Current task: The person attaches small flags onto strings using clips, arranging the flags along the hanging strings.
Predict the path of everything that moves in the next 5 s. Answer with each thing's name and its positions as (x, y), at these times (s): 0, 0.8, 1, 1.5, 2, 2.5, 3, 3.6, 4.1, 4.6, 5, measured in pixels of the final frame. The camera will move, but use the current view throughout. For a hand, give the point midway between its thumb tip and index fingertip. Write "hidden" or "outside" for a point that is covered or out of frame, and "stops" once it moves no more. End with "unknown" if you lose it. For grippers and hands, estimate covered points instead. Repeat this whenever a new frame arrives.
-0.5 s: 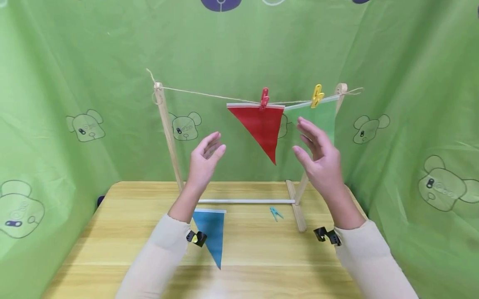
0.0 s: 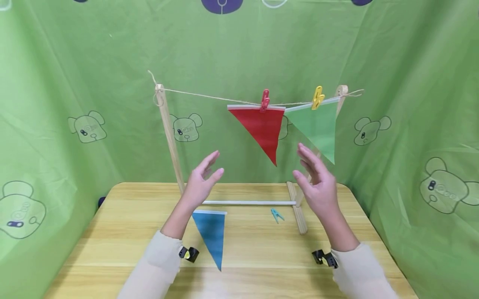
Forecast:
left hand: (232, 159) (232, 186) (229, 191) (220, 200) (219, 204) (217, 208) (215, 210) (215, 211) (216, 212) (215, 215) (215, 216)
right hand: (308, 161) (298, 187) (296, 192) (292, 202) (290, 209) (289, 214) (288, 217) stops

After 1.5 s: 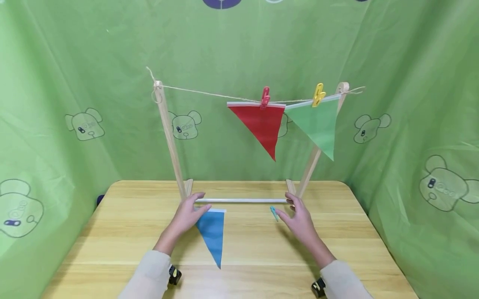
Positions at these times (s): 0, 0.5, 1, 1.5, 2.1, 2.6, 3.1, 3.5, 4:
left hand: (220, 198) (219, 202) (216, 206) (215, 208) (215, 209) (215, 211) (214, 213) stops
right hand: (292, 200) (289, 207) (288, 212) (287, 214) stops

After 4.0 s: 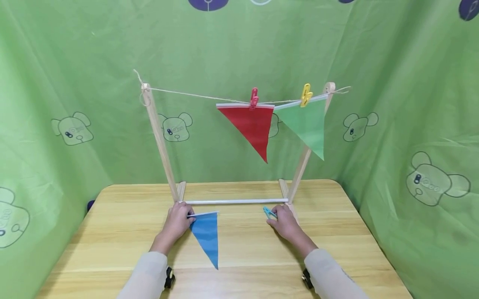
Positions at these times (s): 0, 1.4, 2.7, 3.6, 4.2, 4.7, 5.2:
blue triangular flag: (207, 233) (205, 230) (203, 217) (204, 207) (205, 195) (206, 191) (205, 181)
turquoise clothespin: (269, 213) (271, 207) (270, 202) (266, 192) (261, 180) (257, 172) (258, 163)
left hand: (207, 217) (207, 210) (208, 199) (209, 193) (210, 182) (210, 174) (209, 165)
right hand: (281, 217) (283, 209) (282, 203) (279, 192) (276, 180) (274, 171) (273, 162)

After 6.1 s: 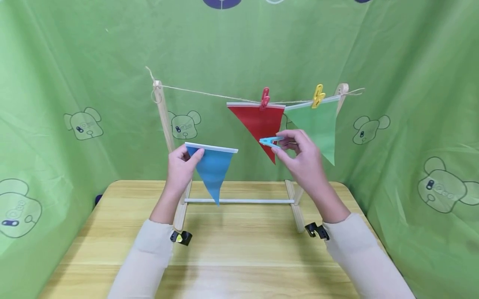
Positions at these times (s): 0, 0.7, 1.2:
blue triangular flag: (213, 167) (212, 152) (212, 145)
turquoise clothespin: (269, 141) (262, 127) (256, 113)
left hand: (215, 150) (211, 136) (209, 128)
right hand: (285, 142) (278, 127) (274, 114)

